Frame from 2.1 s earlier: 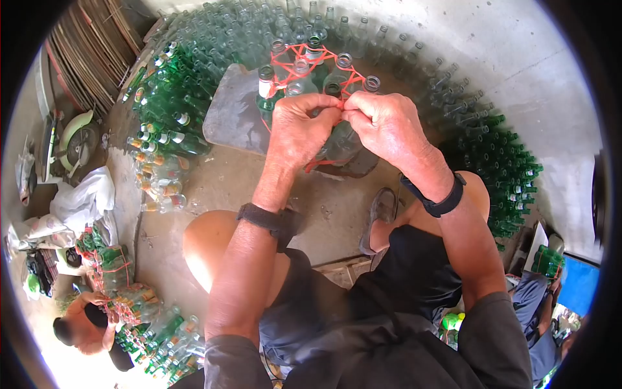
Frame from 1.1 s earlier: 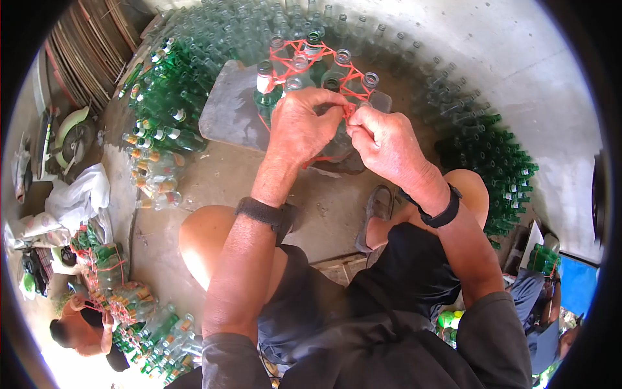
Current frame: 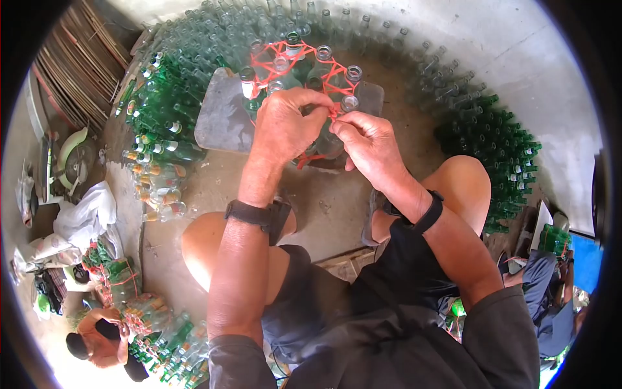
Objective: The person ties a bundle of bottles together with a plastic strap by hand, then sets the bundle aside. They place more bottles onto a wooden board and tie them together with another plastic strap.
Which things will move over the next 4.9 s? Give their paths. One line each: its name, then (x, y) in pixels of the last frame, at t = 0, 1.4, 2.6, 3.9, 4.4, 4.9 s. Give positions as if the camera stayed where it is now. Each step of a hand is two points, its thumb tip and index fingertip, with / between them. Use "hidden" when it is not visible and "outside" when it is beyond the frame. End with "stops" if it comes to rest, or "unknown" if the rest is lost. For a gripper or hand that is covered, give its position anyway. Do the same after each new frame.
bundle of glass bottles tied with red strap: (299, 90) (298, 92) (303, 88) (302, 89) (302, 87) (313, 95)
left hand: (319, 110)/(326, 104) (321, 111)/(328, 105) (320, 113)/(328, 106) (321, 110)/(324, 102) (321, 111)/(326, 102) (301, 92)/(298, 76)
right hand: (339, 127)/(331, 130) (332, 136)/(341, 129) (337, 138)/(337, 139) (344, 140)/(352, 142) (340, 132)/(349, 139) (379, 118)/(393, 98)

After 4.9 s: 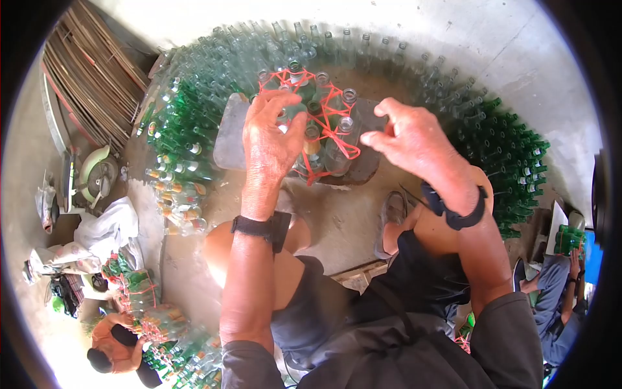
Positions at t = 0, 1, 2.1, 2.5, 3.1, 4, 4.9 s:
bundle of glass bottles tied with red strap: (311, 119) (315, 126) (310, 124) (308, 125) (310, 129) (241, 163) (175, 312)
left hand: (300, 117)/(297, 103) (318, 124)/(322, 95) (320, 115)/(312, 88) (323, 121)/(315, 97) (320, 116)/(301, 94) (247, 158)/(234, 149) (192, 290)/(185, 296)
right hand: (370, 134)/(383, 115) (525, 97)/(527, 102) (497, 137)/(495, 138) (484, 144)/(484, 145) (441, 189)/(441, 174) (425, 178)/(435, 167) (422, 169)/(428, 159)

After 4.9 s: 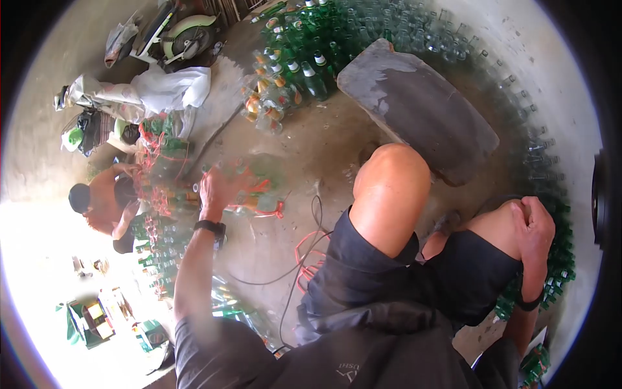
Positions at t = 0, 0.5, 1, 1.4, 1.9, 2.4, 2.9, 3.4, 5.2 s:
bundle of glass bottles tied with red strap: (243, 187) (222, 226) (226, 243) (218, 256) (224, 264) (253, 264) stops
left hand: (245, 179)/(231, 181) (224, 227)/(213, 232) (220, 246)/(212, 253) (219, 251)/(213, 260) (212, 256)/(209, 266) (221, 234)/(215, 239) (209, 231)/(203, 233) (216, 210)/(218, 206) unknown
right hand: (518, 206)/(526, 202) (514, 197)/(522, 195) (512, 196)/(520, 192) (512, 197)/(520, 193) (518, 213)/(528, 205) (508, 259)/(527, 246) (493, 279)/(512, 269) (498, 279)/(514, 267) unknown

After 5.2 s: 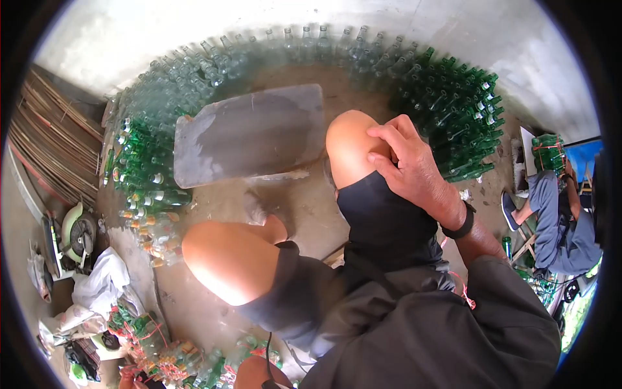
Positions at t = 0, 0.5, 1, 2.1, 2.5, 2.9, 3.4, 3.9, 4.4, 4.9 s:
small wooden stool: (334, 258) (334, 258) (334, 258) (346, 250) (337, 255) (318, 241) (318, 256) stops

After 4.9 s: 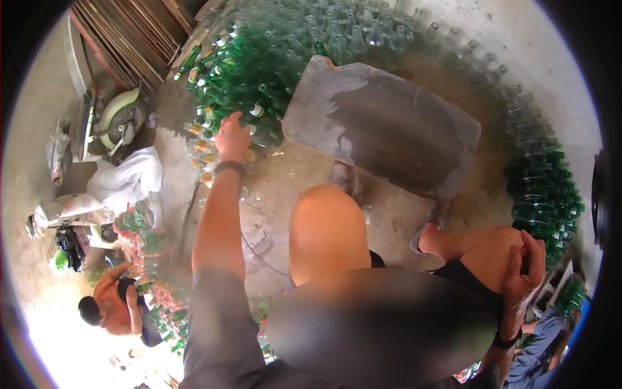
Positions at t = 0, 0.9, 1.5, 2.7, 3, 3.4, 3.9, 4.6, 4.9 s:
green glass bottle with white labels: (264, 135) (255, 143) (300, 114) (394, 89) (393, 88) (394, 86) (394, 80) stops
left hand: (245, 128)/(238, 113) (235, 137)/(234, 127) (274, 98)/(275, 83) (401, 59)/(403, 51) (402, 52)/(403, 45) (409, 52)/(407, 41) (411, 61)/(397, 22) (249, 110)/(245, 95) (254, 109)/(250, 96)
right hand: (516, 250)/(523, 233) (511, 251)/(519, 236) (513, 253)/(521, 241) (510, 257)/(519, 246) (509, 255)/(520, 245) (509, 255)/(520, 244) (509, 257)/(518, 244) (512, 250)/(518, 235) (514, 247)/(520, 233)

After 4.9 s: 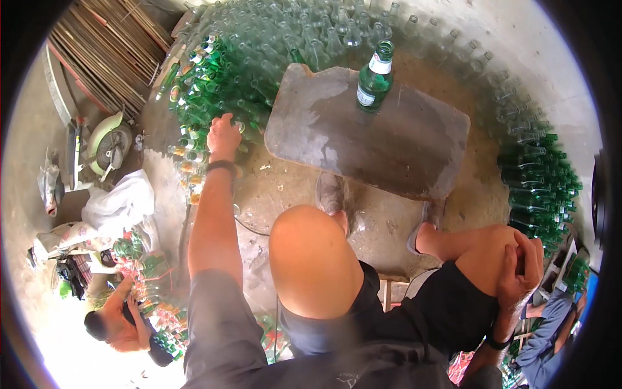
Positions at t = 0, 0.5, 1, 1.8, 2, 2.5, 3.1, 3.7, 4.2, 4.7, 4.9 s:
green glass bottle with neck label: (247, 133) (248, 139) (246, 163) (347, 150) (430, 139) (414, 115) (404, 108) (402, 109) (401, 109) (402, 114) (402, 116)
left hand: (235, 126)/(230, 113) (241, 134)/(235, 129) (226, 157)/(220, 152) (331, 124)/(305, 99) (443, 110)/(422, 85) (446, 86)/(429, 72) (433, 76)/(418, 64) (428, 73)/(414, 64) (426, 69)/(413, 60) (438, 78)/(417, 53) (438, 77)/(418, 49)
right hand: (513, 247)/(518, 232) (510, 248)/(516, 231) (509, 253)/(518, 241) (515, 260)/(523, 253) (515, 261)/(524, 254) (515, 262)/(525, 252) (516, 261)/(527, 250) (514, 260)/(526, 247) stops

